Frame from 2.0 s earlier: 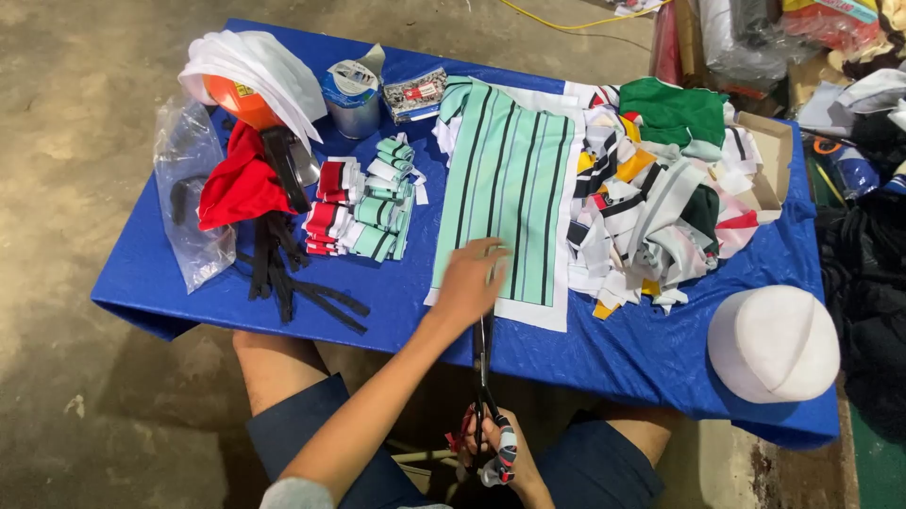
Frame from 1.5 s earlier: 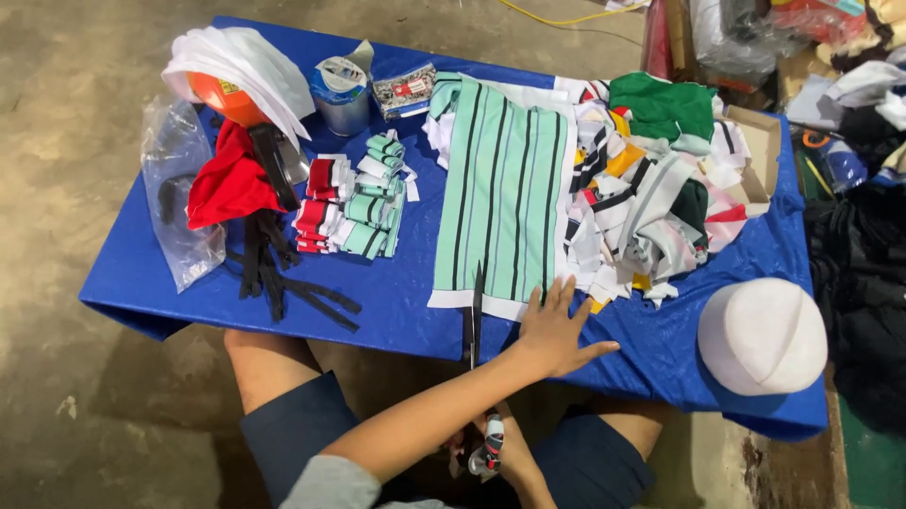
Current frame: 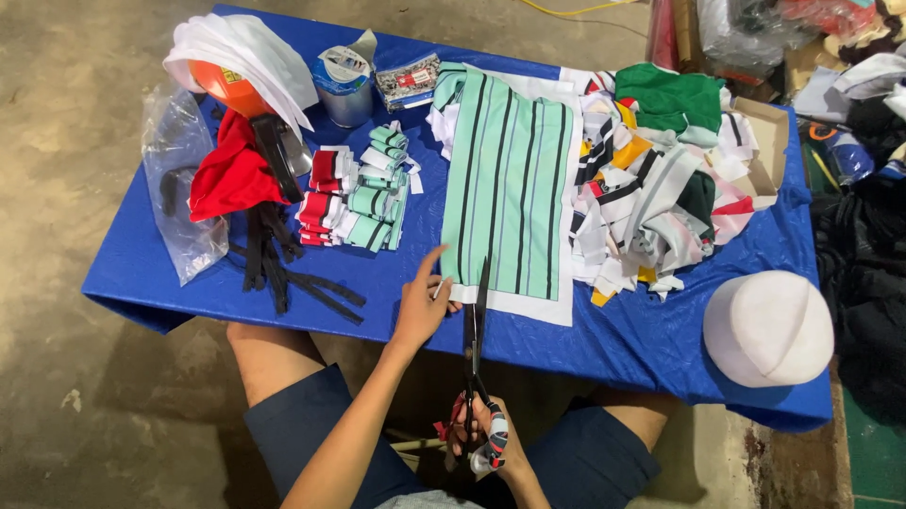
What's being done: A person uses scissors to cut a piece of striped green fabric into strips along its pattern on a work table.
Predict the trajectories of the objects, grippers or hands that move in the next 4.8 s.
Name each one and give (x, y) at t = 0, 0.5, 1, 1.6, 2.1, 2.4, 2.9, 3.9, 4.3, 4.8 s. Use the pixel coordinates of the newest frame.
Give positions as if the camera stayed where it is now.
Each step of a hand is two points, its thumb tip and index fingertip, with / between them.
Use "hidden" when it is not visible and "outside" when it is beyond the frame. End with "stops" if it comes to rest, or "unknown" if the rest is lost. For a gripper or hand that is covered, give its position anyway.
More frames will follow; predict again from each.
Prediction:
large black scissors with cloth-wrapped handles: (474, 361) (477, 324) (552, 345) (616, 226) (616, 226) (616, 226) (616, 226) (608, 227) (592, 261) (452, 301)
mint green striped fabric with white border: (510, 192) (511, 187) (510, 159) (512, 158) (512, 122) (538, 16) (506, 129) (502, 139) stops
left hand: (452, 279)/(447, 245) (472, 239)/(473, 228) (426, 192)/(428, 186) (451, 215)/(456, 209) (464, 80)/(456, 91) outside/(464, 11) (454, 202)/(464, 189) (448, 208)/(456, 201) stops
right hand: (472, 392)/(460, 422) (480, 350)/(462, 375) (555, 413)/(549, 427) (492, 263)/(523, 228) (590, 83)/(593, 78) (620, 30)/outside (541, 223)/(541, 209) (607, 254)/(614, 270) (636, 286)/(601, 319) (471, 328)/(463, 358)

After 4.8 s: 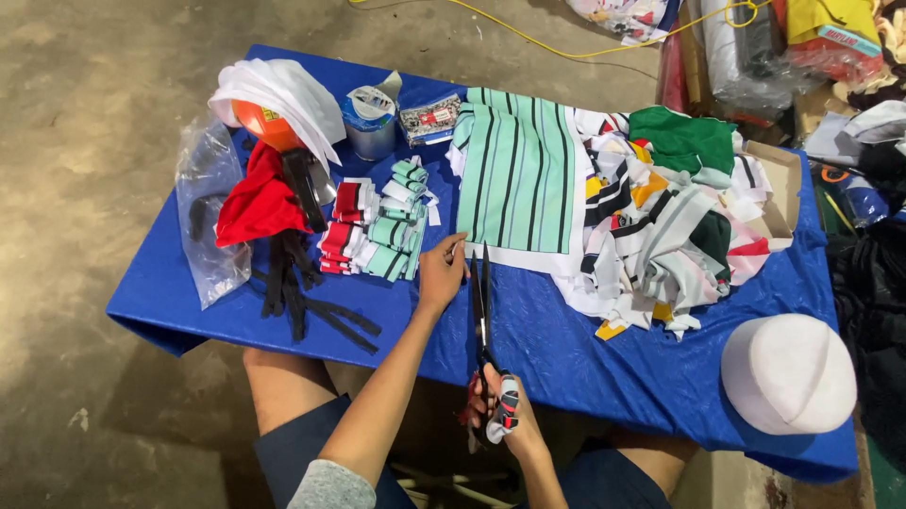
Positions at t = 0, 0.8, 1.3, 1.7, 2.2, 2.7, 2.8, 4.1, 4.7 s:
large black scissors with cloth-wrapped handles: (483, 344) (496, 335) (501, 313) (497, 316) (492, 318) (492, 315) (490, 318) (491, 312) (491, 310)
right hand: (485, 362)/(476, 393) (497, 348)/(482, 379) (482, 334)/(483, 373) (477, 334)/(476, 367) (478, 335)/(480, 368) (480, 336)/(484, 370) (478, 335)/(483, 369) (478, 332)/(481, 368) (484, 328)/(481, 365)

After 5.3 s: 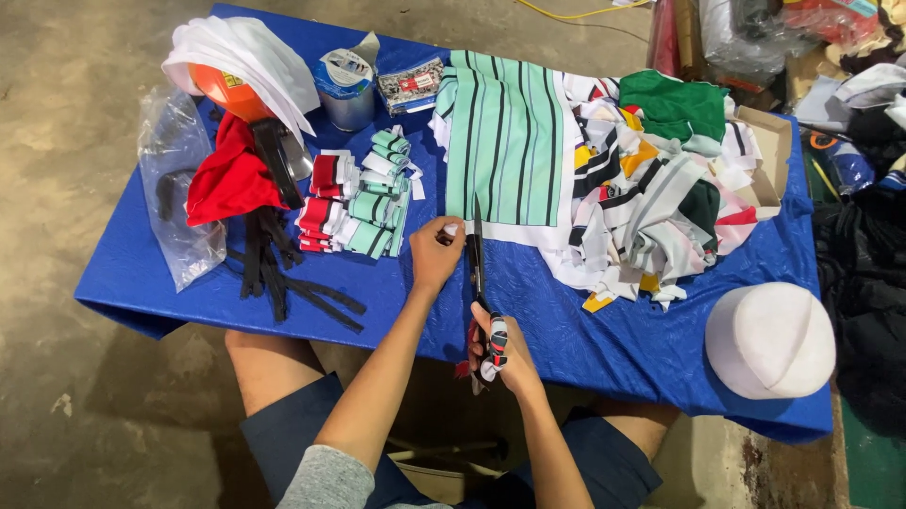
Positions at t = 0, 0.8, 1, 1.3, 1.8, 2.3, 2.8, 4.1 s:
left hand: (459, 228)/(461, 223) (459, 226)/(464, 223) (463, 222)/(465, 222) (463, 225)/(464, 221) (464, 229)/(463, 220) (464, 230)/(463, 220) (464, 229)/(462, 218) (474, 239)/(471, 217)

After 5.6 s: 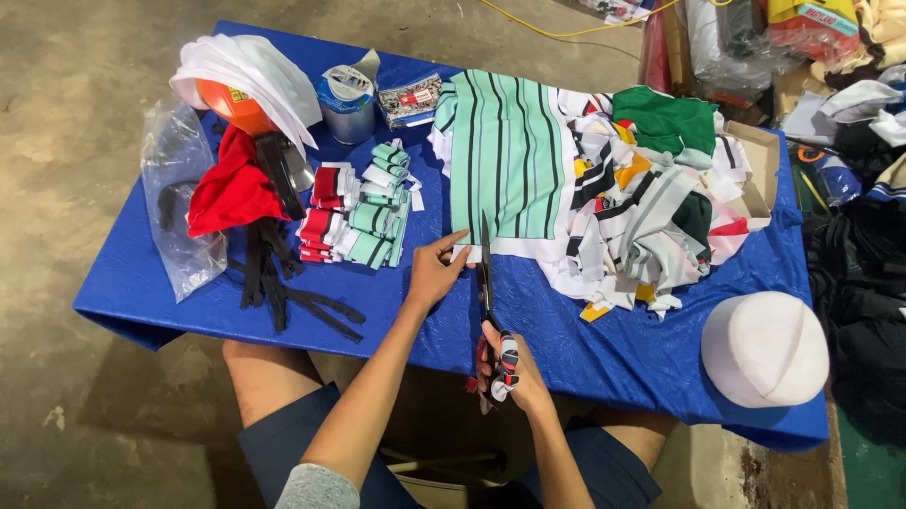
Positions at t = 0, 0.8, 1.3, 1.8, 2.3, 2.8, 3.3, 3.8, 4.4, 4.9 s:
left hand: (467, 252)/(468, 234) (467, 253)/(468, 233) (468, 255)/(470, 235) (467, 255)/(469, 234) (465, 255)/(467, 234) (465, 251)/(464, 223) (473, 244)/(475, 241) (473, 240)/(452, 229) (465, 238)/(469, 249) (467, 251)/(453, 272)
right hand: (479, 325)/(477, 361) (480, 325)/(479, 361) (479, 324)/(479, 360) (480, 318)/(481, 354) (479, 321)/(481, 358) (485, 319)/(483, 355) (491, 329)/(498, 372) (492, 326)/(489, 354) (491, 322)/(488, 352) (497, 347)/(493, 379)

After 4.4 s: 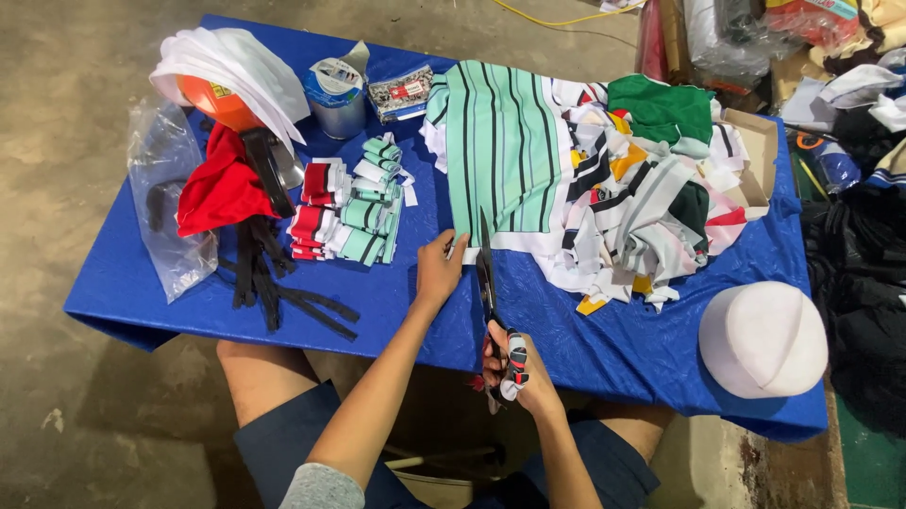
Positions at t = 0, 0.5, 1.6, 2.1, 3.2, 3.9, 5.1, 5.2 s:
large black scissors with cloth-wrapped handles: (491, 308) (488, 320) (482, 335) stops
left hand: (459, 234)/(463, 245) (460, 247)/(446, 269) (462, 266)/(447, 291) stops
right hand: (486, 318)/(483, 349) (491, 344)/(488, 376) (483, 356)/(479, 389) (484, 356)/(481, 390) (481, 356)/(479, 388) stops

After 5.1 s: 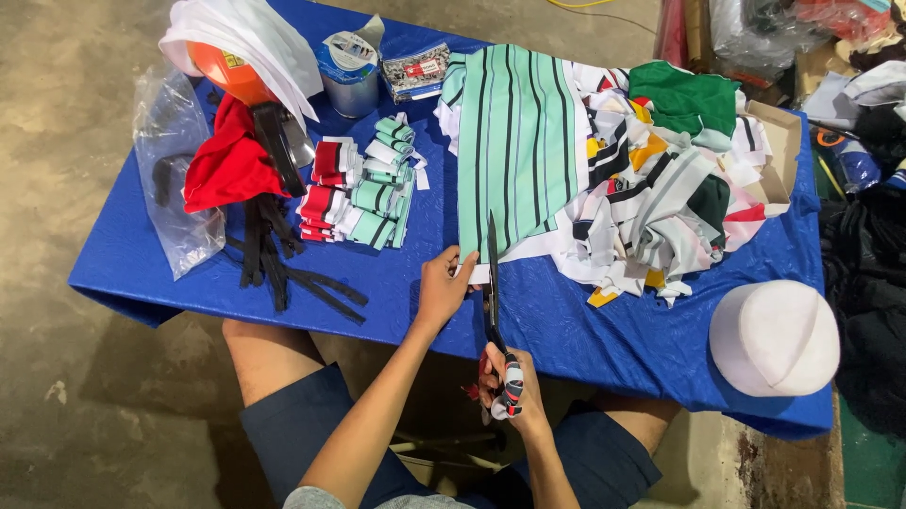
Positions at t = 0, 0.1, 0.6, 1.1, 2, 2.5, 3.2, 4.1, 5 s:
left hand: (475, 255)/(461, 277) (476, 255)/(459, 277) (476, 235)/(464, 238) (496, 224)/(485, 231) (485, 239)/(466, 263) (485, 239)/(468, 263) (484, 239)/(468, 262) (484, 241)/(463, 265) (483, 242)/(471, 265)

